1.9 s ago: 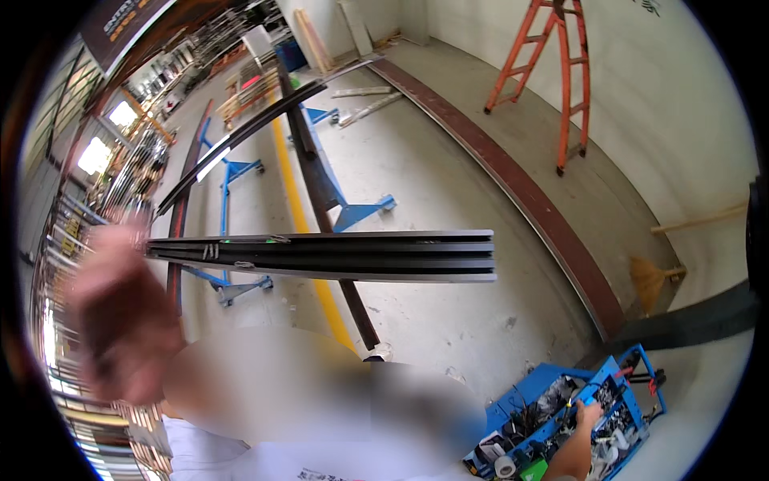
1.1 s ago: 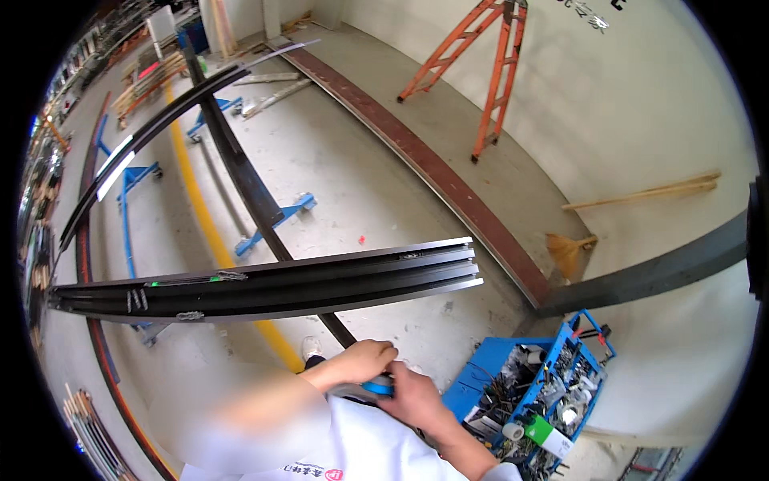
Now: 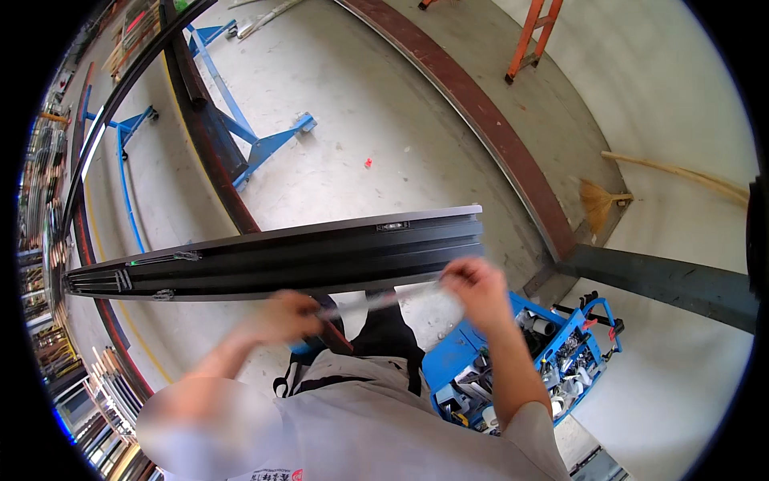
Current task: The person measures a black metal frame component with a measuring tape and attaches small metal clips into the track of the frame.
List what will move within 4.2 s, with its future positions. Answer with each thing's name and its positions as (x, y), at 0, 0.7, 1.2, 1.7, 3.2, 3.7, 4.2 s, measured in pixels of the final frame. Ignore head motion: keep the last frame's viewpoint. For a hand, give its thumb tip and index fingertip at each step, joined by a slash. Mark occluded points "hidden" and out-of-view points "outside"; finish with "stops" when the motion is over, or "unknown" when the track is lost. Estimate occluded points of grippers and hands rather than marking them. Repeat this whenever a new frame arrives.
blue tape measure: (308, 345) (355, 245) (354, 248) (353, 247) (338, 250) stops
thin metal hex key: hidden hidden hidden (451, 253) (410, 226) (407, 235) (415, 231)
left hand: (316, 326)/(315, 321) (259, 259)/(254, 264) stops
right hand: (443, 283)/(443, 272) (491, 260)/(490, 257) (411, 368)/(403, 370) (441, 256)/(437, 253) (423, 233)/(418, 227) (413, 232)/(404, 221) (421, 231)/(413, 219)

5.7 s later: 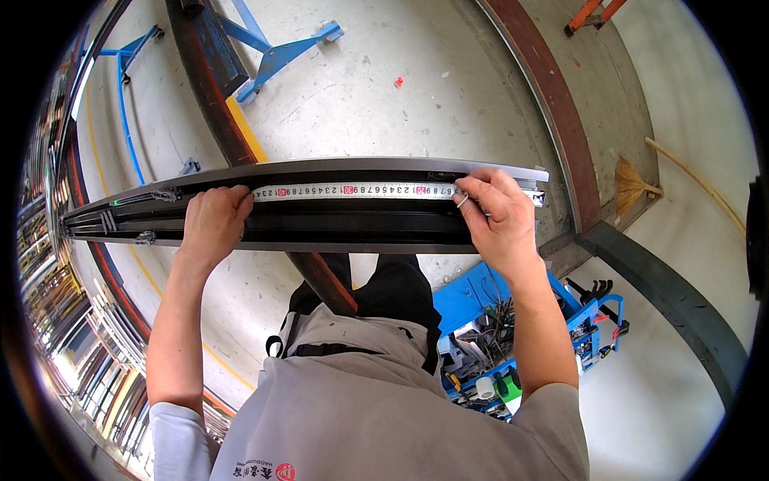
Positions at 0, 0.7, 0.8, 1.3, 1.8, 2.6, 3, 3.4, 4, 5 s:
thin metal hex key: (461, 200) (460, 192) (459, 191) (467, 189) (475, 187) (474, 186) (469, 202) hidden hidden (461, 197)
right hand: (464, 199)/(465, 180) (460, 202)/(463, 182) (459, 201)/(462, 182) (461, 175)/(461, 189) (492, 179)/(474, 179) (484, 167)/(471, 183) (476, 196)/(469, 193) (471, 167)/(466, 188) (459, 187)/(462, 192) (463, 202)/(466, 194)

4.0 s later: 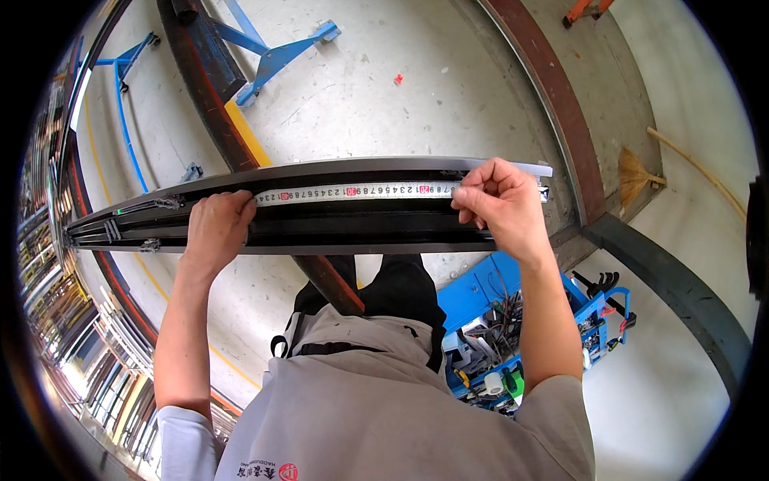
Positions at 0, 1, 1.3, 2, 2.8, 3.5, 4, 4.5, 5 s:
thin metal hex key: hidden (464, 196) (465, 192) (468, 182) (469, 179) hidden hidden (464, 199) (470, 194)
right hand: (463, 186)/(465, 191) (467, 201)/(469, 193) (465, 172)/(474, 183) (487, 194)/(489, 174) (473, 189)/(477, 188) (475, 186)/(477, 186) (466, 190)/(469, 189) (470, 194)/(454, 191) (479, 189)/(461, 185)

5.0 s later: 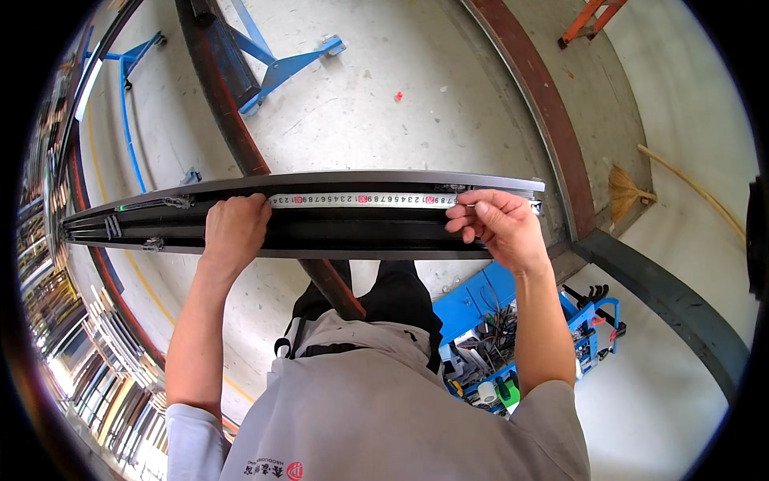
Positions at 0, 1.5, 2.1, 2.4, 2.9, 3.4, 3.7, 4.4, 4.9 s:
blue tape measure: (367, 198) (357, 199) (361, 201) (364, 210) (368, 210) (365, 212) (378, 213) (275, 280) (276, 328)
left hand: (265, 204)/(256, 214) (265, 204)/(256, 214) (279, 214)/(270, 220) (285, 222)/(278, 227) (284, 227)/(285, 229) (275, 223)/(269, 231) (277, 219)/(269, 227) (289, 258)/(294, 255) (306, 320)/(312, 301)
right hand: (478, 201)/(462, 197) (451, 199)/(452, 198) (463, 213)/(474, 208) (474, 196)/(488, 207) (491, 198)/(487, 187) (484, 218)/(500, 224) (476, 218)/(490, 237) (496, 209)/(497, 205) (494, 208)/(495, 205)

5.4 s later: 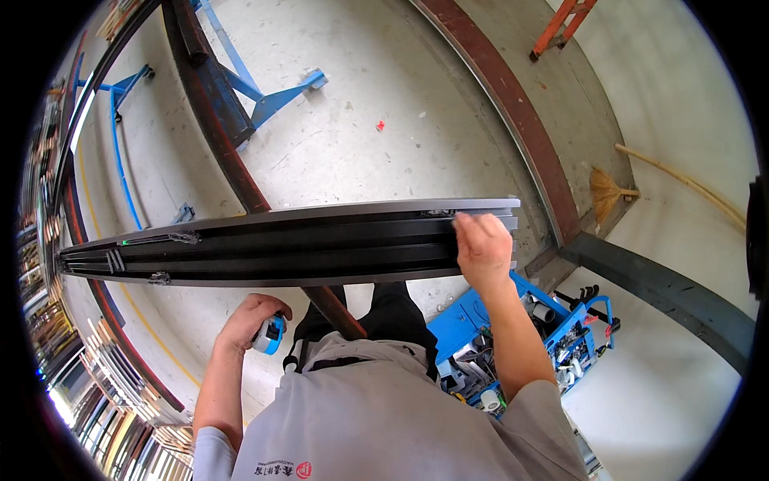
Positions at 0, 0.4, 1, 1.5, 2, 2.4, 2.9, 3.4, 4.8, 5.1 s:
blue tape measure: (270, 333) (258, 317) (262, 307) (235, 334) (268, 388) (256, 372) (219, 346) (132, 278) (190, 417) (183, 428)
thin metal hex key: hidden hidden hidden hidden hidden hidden hidden hidden (160, 404) (161, 422)
small metal clip: (111, 261) (111, 261) (111, 261) (111, 261) (111, 261) (111, 261) (111, 261) (112, 258) (170, 415) (170, 429)
left hand: (279, 307)/(288, 317) (256, 281)/(270, 296) (253, 274)/(273, 289) (222, 318)/(232, 323) (256, 377)/(261, 378) (246, 359)/(251, 360) (206, 333)/(211, 331) (125, 261)/(125, 264) (177, 413)/(178, 401) (175, 425)/(174, 416)
right hand: (460, 221)/(462, 216) (454, 220)/(458, 222) (485, 225)/(493, 232) (493, 186)/(489, 199) (485, 202)/(496, 199) (484, 169)/(498, 179) (492, 167)/(492, 189) (519, 202)/(506, 219) (166, 410)/(168, 407) (165, 427)/(167, 424)

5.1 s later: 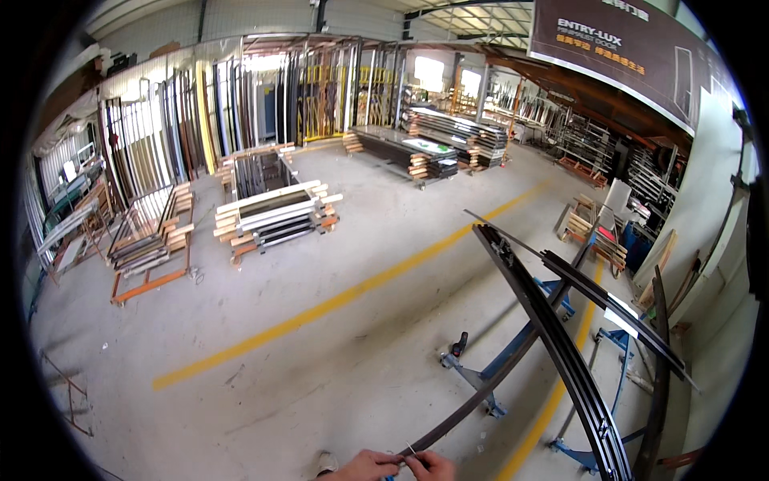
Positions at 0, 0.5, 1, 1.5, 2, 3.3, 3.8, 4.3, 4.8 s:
blue tape measure: outside (304, 414) (331, 322) (380, 279) hidden (461, 215) (466, 207) hidden hidden
thin metal hex key: (412, 451) (379, 378) (351, 305) (399, 269) (418, 236) (470, 215) (474, 210) (468, 214) (470, 220)
small metal clip: (394, 463) (312, 380) (346, 289) (399, 256) (420, 217) (477, 209) (482, 202) (481, 200) (478, 213)
left hand: (397, 471)/(400, 464) (309, 393)/(317, 388) (339, 306)/(344, 303) (388, 271)/(394, 269) (410, 232)/(419, 227) (469, 216)/(470, 220) (474, 210)/(476, 212) (471, 210)/(476, 208) (471, 221)/(473, 222)
right hand: (410, 461)/(410, 462) (339, 392)/(339, 385) (351, 321)/(354, 304) (398, 283)/(402, 269) (416, 238)/(415, 238) (470, 214)/(467, 217) (473, 209)/(470, 211) (466, 212)/(464, 214) (469, 221)/(470, 222)

